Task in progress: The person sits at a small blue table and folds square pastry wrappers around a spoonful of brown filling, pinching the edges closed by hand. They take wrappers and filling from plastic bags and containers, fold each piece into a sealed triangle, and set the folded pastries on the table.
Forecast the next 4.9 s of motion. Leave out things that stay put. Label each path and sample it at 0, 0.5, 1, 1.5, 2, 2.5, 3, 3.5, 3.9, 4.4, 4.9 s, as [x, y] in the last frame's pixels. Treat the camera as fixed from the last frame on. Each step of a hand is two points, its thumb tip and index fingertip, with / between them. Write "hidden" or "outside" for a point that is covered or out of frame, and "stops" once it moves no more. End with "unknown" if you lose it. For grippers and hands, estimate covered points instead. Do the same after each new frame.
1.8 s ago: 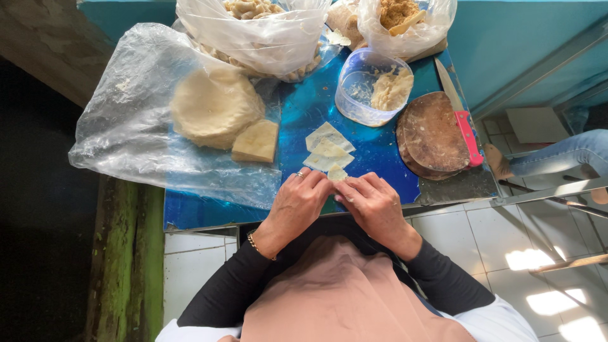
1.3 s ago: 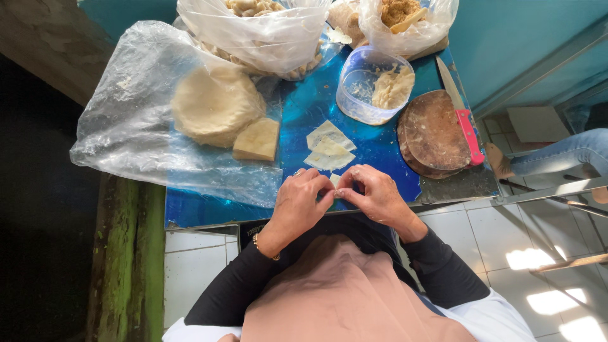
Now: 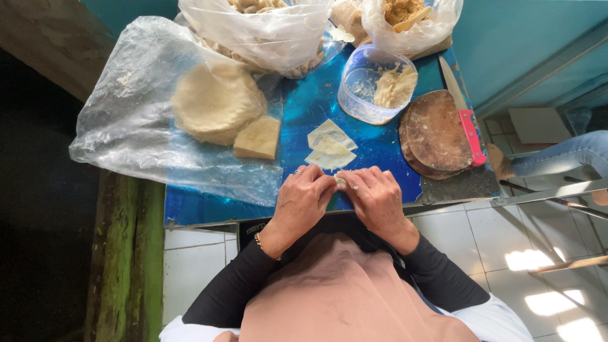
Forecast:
small wooden spoon: [410, 22] [410, 22] [410, 22] [410, 22] [410, 22] [408, 24] [419, 11] [415, 34] [349, 145] [346, 149] [365, 132]
left hand: [335, 188]/[330, 187] [334, 190]/[334, 187] [334, 175]/[331, 173] [317, 163]/[313, 159] [320, 163]/[312, 159] [322, 160]/[315, 160] [322, 159]/[317, 157] [313, 159]/[314, 152] [315, 161]/[317, 148] [320, 167]/[331, 152] [316, 164]/[311, 159]
right hand: [344, 185]/[341, 175] [344, 187]/[347, 181] [340, 188]/[342, 166] outside [412, 73]/[411, 68] [417, 12]/[421, 11] outside/[437, 1] [444, 28]/[438, 29] [375, 137]/[368, 134] [369, 155]/[362, 149] [395, 135]/[390, 129]

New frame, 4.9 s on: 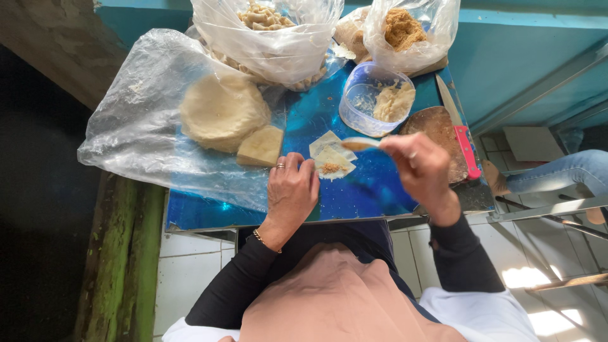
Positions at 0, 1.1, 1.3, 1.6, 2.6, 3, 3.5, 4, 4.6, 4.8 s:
thin pale pastry wrapper: [332, 164] [333, 164] [334, 164] [334, 164] [325, 159] [336, 185] [334, 184] [333, 180] [333, 184] [330, 185]
small wooden spoon: [365, 143] [406, 44] stops
left hand: [316, 174]/[311, 169] [322, 167]/[317, 166] [322, 166]/[316, 165] [322, 165]/[317, 164] [315, 159]/[310, 157] [328, 190]/[327, 187] [329, 199]/[330, 188] [327, 188]/[327, 188] [329, 185]/[325, 183] [326, 184]/[323, 180]
right hand: [393, 148]/[388, 142] [348, 164]/[354, 161] [350, 167]/[356, 161] [347, 164]/[353, 161] [339, 152]/[342, 151] [348, 185]/[349, 181] [344, 194]/[341, 182] [339, 195]/[338, 185] [340, 190]/[337, 184] [336, 195]/[336, 188]

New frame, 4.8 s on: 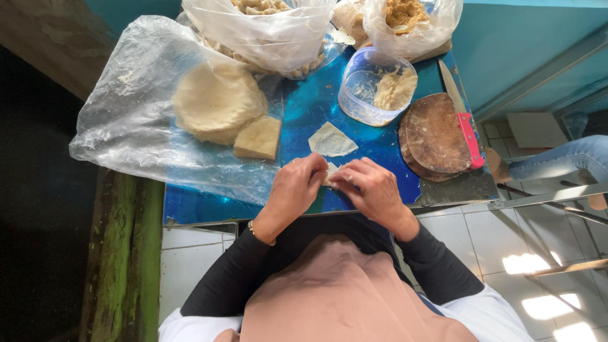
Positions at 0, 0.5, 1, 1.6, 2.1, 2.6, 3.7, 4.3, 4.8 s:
thin pale pastry wrapper: [330, 176] [330, 171] [331, 170] [330, 163] [331, 152] hidden hidden hidden hidden
left hand: [326, 175]/[322, 171] [324, 169]/[321, 167] [325, 169]/[324, 171] [328, 169]/[327, 154] [329, 157]/[331, 155] [326, 163]/[326, 149] [321, 165]/[325, 153] stops
right hand: [336, 186]/[336, 179] [335, 181]/[337, 174] [336, 176]/[339, 168] [340, 167]/[335, 158] [340, 154]/[335, 141] outside [386, 122]/[377, 113] [392, 74]/[377, 63] [407, 20]/[410, 19]

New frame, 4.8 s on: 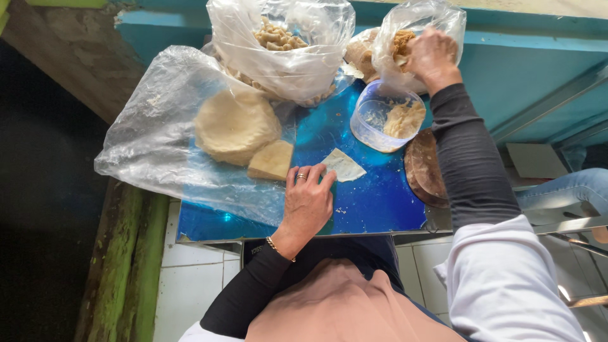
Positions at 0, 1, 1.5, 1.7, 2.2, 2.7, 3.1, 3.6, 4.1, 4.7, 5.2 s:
small wooden spoon: [407, 63] [430, 60] [370, 140] [355, 159] [353, 164] [413, 81] hidden hidden hidden hidden hidden
left hand: [327, 191]/[333, 175] [323, 189]/[330, 175] [319, 181]/[328, 166] [318, 178]/[332, 159] [323, 181]/[334, 171] [318, 174]/[314, 168] [327, 171]/[320, 165] [328, 174]/[325, 169] [331, 176]/[328, 168] [329, 177]/[329, 168] [330, 162]/[329, 163]
right hand: [410, 56]/[414, 54] [452, 53]/[446, 55] [399, 132]/[392, 132] [379, 153]/[372, 151] [374, 170]/[366, 162] [436, 86]/[435, 87] [397, 79]/[398, 78] [357, 172]/[360, 166] [358, 167]/[363, 165] [344, 176]/[345, 161] [339, 166]/[337, 162]

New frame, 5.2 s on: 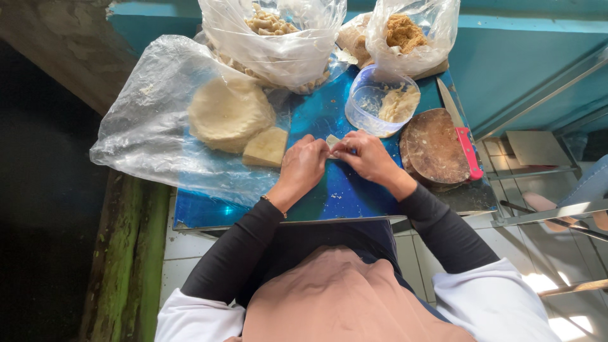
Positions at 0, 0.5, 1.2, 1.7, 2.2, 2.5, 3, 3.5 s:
right hand: [336, 155]/[334, 150] [336, 160]/[334, 153] [337, 152]/[335, 148] [337, 148]/[337, 145] [355, 150]/[359, 145] [352, 149]/[356, 142] [339, 153]/[339, 146] [339, 147]/[340, 142]

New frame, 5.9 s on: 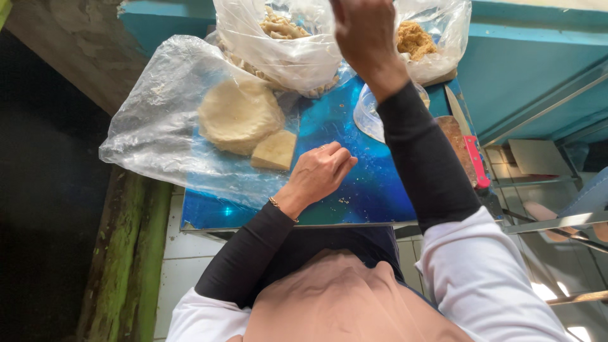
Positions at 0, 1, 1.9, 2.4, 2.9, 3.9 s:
large clear plastic bag: [187, 127] [187, 127] [184, 118] [186, 136] [187, 136] [182, 151]
left hand: [357, 160]/[343, 164] [246, 204]/[232, 184] [255, 161]/[258, 160] [260, 223]/[251, 220] [269, 241]/[269, 235] [249, 233]/[250, 223]
right hand: outside/[344, 0] [279, 216]/[279, 197] [292, 201]/[300, 174] [301, 221]/[299, 216] [285, 233]/[284, 225] [279, 267]/[272, 263]

